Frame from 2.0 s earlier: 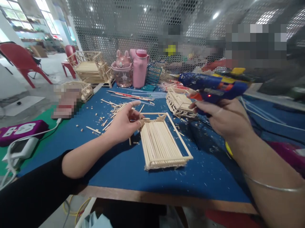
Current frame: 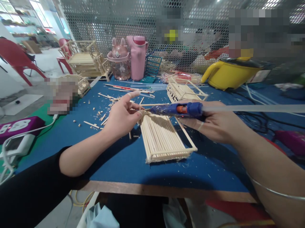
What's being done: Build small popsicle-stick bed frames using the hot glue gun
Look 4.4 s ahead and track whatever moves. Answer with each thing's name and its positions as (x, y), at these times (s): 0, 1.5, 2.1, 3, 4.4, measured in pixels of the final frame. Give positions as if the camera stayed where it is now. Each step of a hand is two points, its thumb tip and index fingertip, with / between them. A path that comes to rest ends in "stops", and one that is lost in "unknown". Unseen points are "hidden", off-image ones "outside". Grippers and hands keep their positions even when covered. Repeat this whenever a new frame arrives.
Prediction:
blue hot glue gun: (179, 110) (202, 91) (196, 89) (204, 90) (204, 90)
left hand: (142, 114)/(140, 93) (139, 116)/(139, 93) (141, 117)/(140, 93) (142, 115)/(140, 94) (136, 111)/(134, 88)
right hand: (177, 118)/(172, 112) (205, 97)/(201, 89) (194, 96)/(189, 84) (154, 109)/(154, 112) (156, 108)/(153, 111)

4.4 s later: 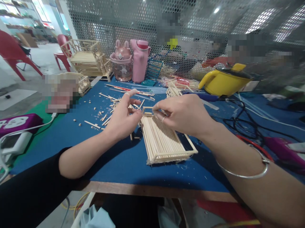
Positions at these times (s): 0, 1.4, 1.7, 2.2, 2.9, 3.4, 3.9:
small wooden stick bed frame: (164, 137) (163, 137) (163, 137) (163, 137) (168, 138) (170, 137) (165, 116)
left hand: (139, 113)/(138, 91) (146, 116)/(140, 93) (146, 116)/(141, 93) (145, 117)/(142, 95) (129, 97)/(131, 88) (135, 94)/(140, 99) (138, 108)/(139, 113)
right hand: (158, 111)/(155, 114) (152, 114)/(146, 102) (152, 114)/(146, 102) (151, 114)/(145, 104) (222, 77)/(198, 85) (197, 148)/(189, 130) (183, 110)/(176, 103)

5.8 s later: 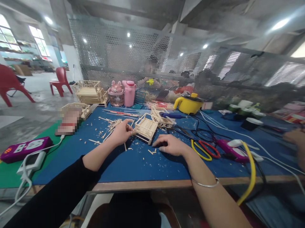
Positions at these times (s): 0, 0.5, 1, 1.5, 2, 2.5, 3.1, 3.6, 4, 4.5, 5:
left hand: (136, 133)/(134, 122) (135, 137)/(133, 125) (130, 135)/(133, 118) (131, 128)/(133, 116) (171, 139)/(171, 134) unknown
right hand: (161, 147)/(154, 146) (161, 140)/(153, 133) (162, 133)/(169, 140) (180, 120)/(179, 136) (189, 129)/(165, 145) (182, 147)/(151, 143) (194, 138)/(179, 129) (162, 161)/(155, 157) (165, 142)/(155, 140) (158, 142)/(157, 137) (159, 139)/(157, 135)

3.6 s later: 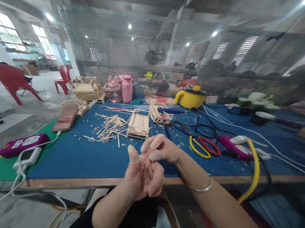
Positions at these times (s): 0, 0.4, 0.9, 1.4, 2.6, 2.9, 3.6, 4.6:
left hand: (127, 143)/(167, 138) (128, 138)/(161, 138) (144, 149)/(147, 135) (138, 148)/(141, 134) (124, 106)/(125, 104) (132, 119)/(132, 107) (142, 129)/(139, 114) (135, 126)/(135, 106)
right hand: (148, 158)/(144, 154) (153, 139)/(145, 136) (148, 138)/(146, 133) (149, 135)/(147, 131) (151, 148)/(150, 150) (151, 148)/(155, 150) (143, 133)/(141, 132) (146, 131)/(148, 134)

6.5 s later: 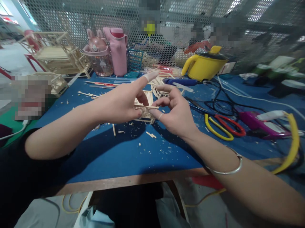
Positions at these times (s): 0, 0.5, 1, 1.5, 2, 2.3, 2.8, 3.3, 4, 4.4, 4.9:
small wooden stick bed frame: (146, 106) (143, 107) (139, 103) (138, 102) (138, 101) (137, 104) (138, 102) (136, 100) (140, 100) stops
left hand: (141, 110)/(159, 74) (134, 106)/(155, 67) (131, 119)/(126, 78) (129, 115)/(123, 81) (128, 116)/(124, 85) (127, 118)/(119, 87) (126, 119)/(110, 84) (124, 119)/(109, 87) (129, 119)/(110, 91) (134, 111)/(112, 69) (150, 125)/(135, 98)
right hand: (150, 109)/(155, 88) (156, 113)/(154, 89) (153, 101)/(146, 103) (145, 109)/(141, 114) (144, 109)/(143, 108) (147, 101)/(148, 100) (165, 114)/(161, 113) (160, 112)/(156, 111) (160, 118)/(161, 118) (152, 119)/(154, 120) (151, 126)/(149, 128)

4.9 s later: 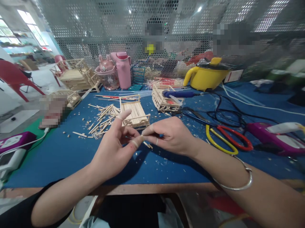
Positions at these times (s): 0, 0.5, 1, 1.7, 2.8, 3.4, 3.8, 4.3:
left hand: (142, 136)/(131, 111) (135, 129)/(123, 105) (135, 134)/(134, 107) (136, 121)/(146, 93) (139, 117)/(146, 91) (137, 120)/(144, 91) (139, 117)/(142, 91) (139, 117)/(142, 90)
right hand: (143, 137)/(143, 139) (142, 138)/(142, 129) (144, 129)/(146, 133) (143, 119)/(146, 123) (146, 120)/(146, 103) stops

